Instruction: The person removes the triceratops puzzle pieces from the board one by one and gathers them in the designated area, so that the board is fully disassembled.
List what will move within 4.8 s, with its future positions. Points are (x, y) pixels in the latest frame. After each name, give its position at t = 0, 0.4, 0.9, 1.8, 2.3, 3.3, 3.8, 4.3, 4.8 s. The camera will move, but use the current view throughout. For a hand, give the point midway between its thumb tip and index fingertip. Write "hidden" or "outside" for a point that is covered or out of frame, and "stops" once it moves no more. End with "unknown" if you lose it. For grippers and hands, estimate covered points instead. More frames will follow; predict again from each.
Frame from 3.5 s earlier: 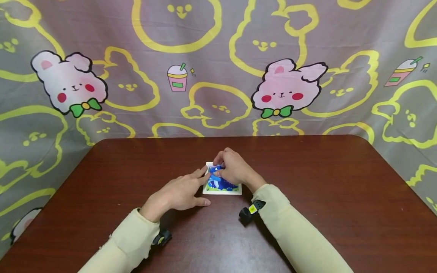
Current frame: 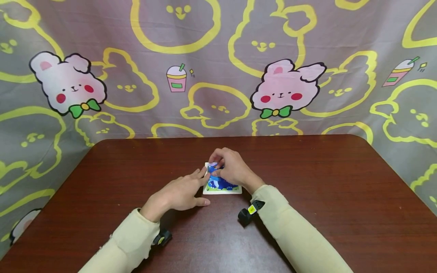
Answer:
blue and lilac corner puzzle piece: (213, 167) (212, 167) (212, 167) (213, 166) (213, 165) (223, 156) (236, 151) (247, 151) (253, 155)
right hand: (211, 170) (210, 169) (211, 169) (211, 164) (211, 164) (222, 156) (236, 150) (247, 151) (253, 155)

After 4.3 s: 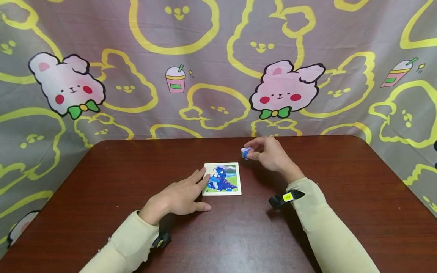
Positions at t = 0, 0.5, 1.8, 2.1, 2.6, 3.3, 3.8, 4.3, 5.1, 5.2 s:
blue and lilac corner puzzle piece: (246, 152) (252, 156) (249, 161) stops
right hand: (246, 151) (252, 156) (248, 163) (249, 162) (249, 161) (239, 157) (223, 168) (220, 172) stops

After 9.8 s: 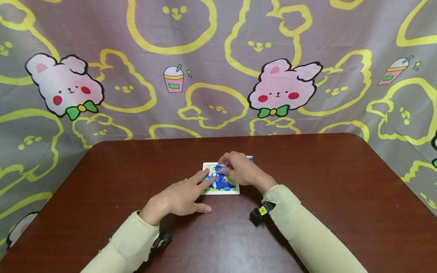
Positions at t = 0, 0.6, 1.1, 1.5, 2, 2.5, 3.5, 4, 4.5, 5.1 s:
blue edge puzzle piece: (220, 168) (219, 167) (220, 167) (221, 167) (230, 160) (252, 154) (261, 159) stops
right hand: (219, 168) (218, 168) (219, 169) (220, 167) (231, 160) (253, 154) (263, 160) (262, 161) (262, 159) (243, 160)

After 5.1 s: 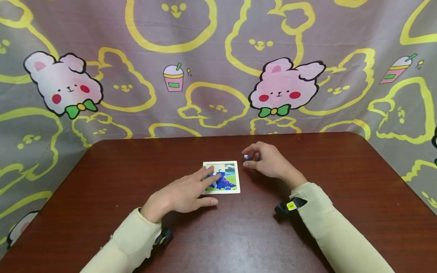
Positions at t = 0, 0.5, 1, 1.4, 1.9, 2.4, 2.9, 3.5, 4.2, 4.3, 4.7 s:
right hand: (243, 160) (227, 169) (227, 171) (227, 172) (228, 170) stops

